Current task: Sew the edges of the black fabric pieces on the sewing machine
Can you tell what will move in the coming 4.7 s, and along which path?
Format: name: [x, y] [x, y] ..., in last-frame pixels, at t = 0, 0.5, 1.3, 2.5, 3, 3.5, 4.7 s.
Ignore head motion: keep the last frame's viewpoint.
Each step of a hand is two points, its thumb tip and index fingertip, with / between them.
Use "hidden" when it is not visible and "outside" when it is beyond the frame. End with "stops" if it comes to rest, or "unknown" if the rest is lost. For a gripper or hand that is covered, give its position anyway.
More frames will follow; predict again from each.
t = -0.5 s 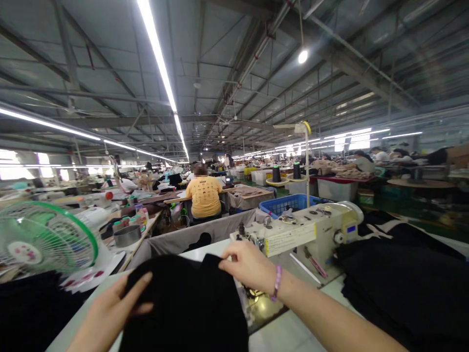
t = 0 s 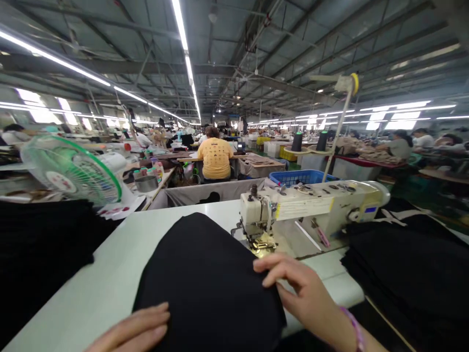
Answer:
black fabric piece: [205, 288] [211, 296] [218, 309] [228, 304] [232, 295] [208, 290] [239, 292]
right hand: [271, 283]/[266, 290] [249, 283]/[249, 285] [251, 274]/[247, 264] [276, 269]/[276, 265] [266, 258]/[267, 258] [264, 288]/[267, 276] [287, 319]/[277, 318]

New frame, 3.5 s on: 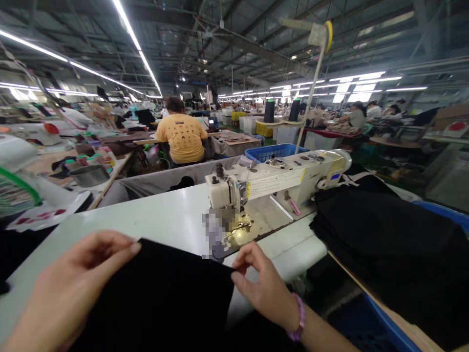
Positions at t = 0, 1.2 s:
black fabric piece: [165, 301] [211, 283]
left hand: [134, 246]/[129, 246] [225, 239]/[223, 236]
right hand: [235, 278]/[237, 265] [261, 297]/[250, 300]

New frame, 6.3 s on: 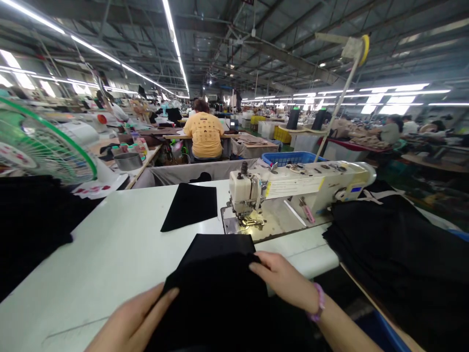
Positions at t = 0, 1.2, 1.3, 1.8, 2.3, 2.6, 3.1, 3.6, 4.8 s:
black fabric piece: [218, 293] [220, 278] [219, 278] [214, 278] [216, 267] [214, 271] [222, 267] [223, 266] [207, 208]
left hand: [178, 294]/[171, 299] [184, 245]/[185, 245] [181, 247]/[181, 248] [181, 248]/[170, 249] unknown
right hand: [249, 264]/[249, 275] [261, 238]/[260, 236] [260, 237]/[260, 235] [257, 235]/[259, 233] [257, 240]/[262, 234] [255, 285]/[251, 280] [269, 288]/[260, 289] [268, 286]/[259, 286] [246, 244]/[240, 233]

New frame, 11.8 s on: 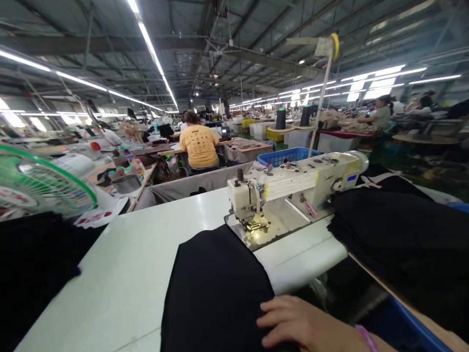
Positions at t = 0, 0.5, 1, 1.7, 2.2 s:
black fabric piece: [216, 293] [215, 270] [225, 292] [224, 284] [225, 297]
right hand: outside/[254, 348] [238, 239]/[239, 241] [247, 253]/[248, 258] [245, 249]/[245, 250] [254, 245]/[255, 242]

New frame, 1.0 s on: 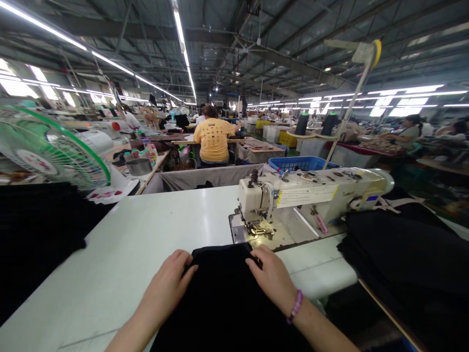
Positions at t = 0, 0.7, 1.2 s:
left hand: [195, 266]/[191, 271] [190, 261]/[191, 263] [184, 276]/[182, 272]
right hand: [250, 261]/[250, 266] [248, 255]/[247, 257] [259, 254]/[259, 251]

